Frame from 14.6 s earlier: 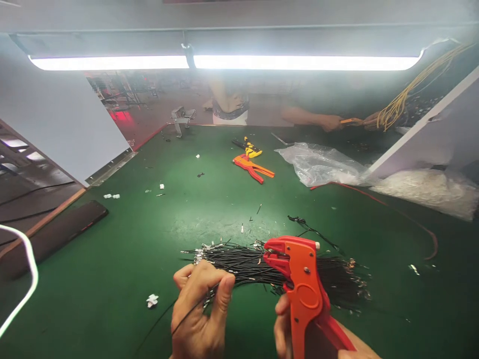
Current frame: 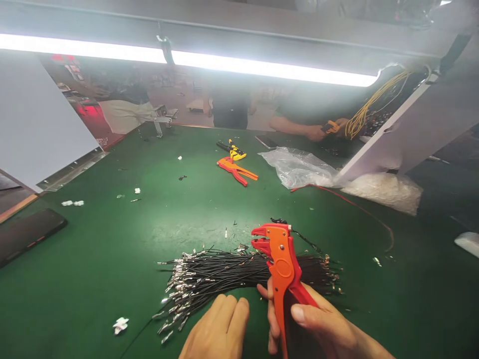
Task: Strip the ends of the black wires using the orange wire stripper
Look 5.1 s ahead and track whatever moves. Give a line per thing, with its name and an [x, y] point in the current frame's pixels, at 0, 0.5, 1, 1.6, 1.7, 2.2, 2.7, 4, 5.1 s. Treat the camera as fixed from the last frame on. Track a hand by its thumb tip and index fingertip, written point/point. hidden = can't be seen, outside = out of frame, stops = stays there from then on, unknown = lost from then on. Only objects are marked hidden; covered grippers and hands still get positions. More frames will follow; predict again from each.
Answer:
orange and red wire stripper: [282, 267] [293, 254] [305, 255] [279, 286] [281, 285] [280, 287] [284, 291] [279, 291] [288, 285]
single black wire: hidden hidden [227, 288] [228, 286] [231, 285] [233, 292] [229, 289] [231, 301] [188, 279]
bundle of black wires: [243, 272] [241, 258] stops
right hand: [294, 308]/[271, 299] [293, 288]/[274, 276] [314, 300]/[285, 283] outside/[252, 315] outside/[252, 319] outside/[255, 321] outside/[258, 328] outside/[254, 320] outside/[263, 323]

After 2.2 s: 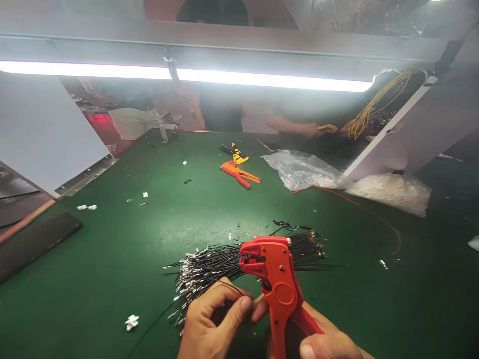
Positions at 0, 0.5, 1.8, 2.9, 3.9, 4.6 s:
orange and red wire stripper: [282, 287] [286, 291] [281, 291] [289, 285] hidden [275, 314]
single black wire: [237, 290] [232, 288] [235, 299] [195, 277] [201, 311] [201, 321]
left hand: [252, 296]/[251, 315] [241, 285]/[238, 302] [259, 305]/[254, 308] [213, 272]/[212, 284] [221, 300]/[229, 315] [223, 308]/[226, 326]
right hand: outside/[258, 319] outside/[261, 325] [305, 356]/[258, 319] [317, 358]/[265, 320] unknown

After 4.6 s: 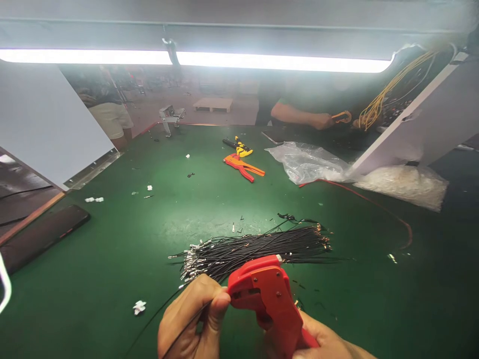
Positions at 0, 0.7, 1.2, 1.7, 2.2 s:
orange and red wire stripper: [278, 304] [280, 301] [280, 296] [289, 272] [292, 275]
single black wire: [204, 308] [208, 303] [213, 302] [217, 301] [222, 300]
right hand: outside/[267, 343] [303, 353]/[273, 357] [304, 350]/[276, 351] [310, 320]/[254, 283] [313, 326]/[264, 286]

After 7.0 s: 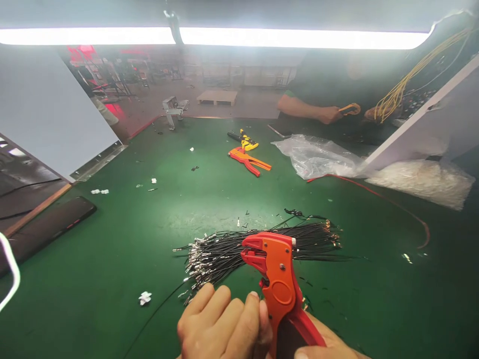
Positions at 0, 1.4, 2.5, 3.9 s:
orange and red wire stripper: [281, 285] [283, 292] [277, 290] [303, 267]
left hand: [251, 302]/[258, 307] [260, 306]/[261, 314] [249, 301]/[256, 323] unknown
right hand: outside/[264, 355] [296, 348]/outside [289, 339]/[283, 354] [314, 312]/[279, 279]

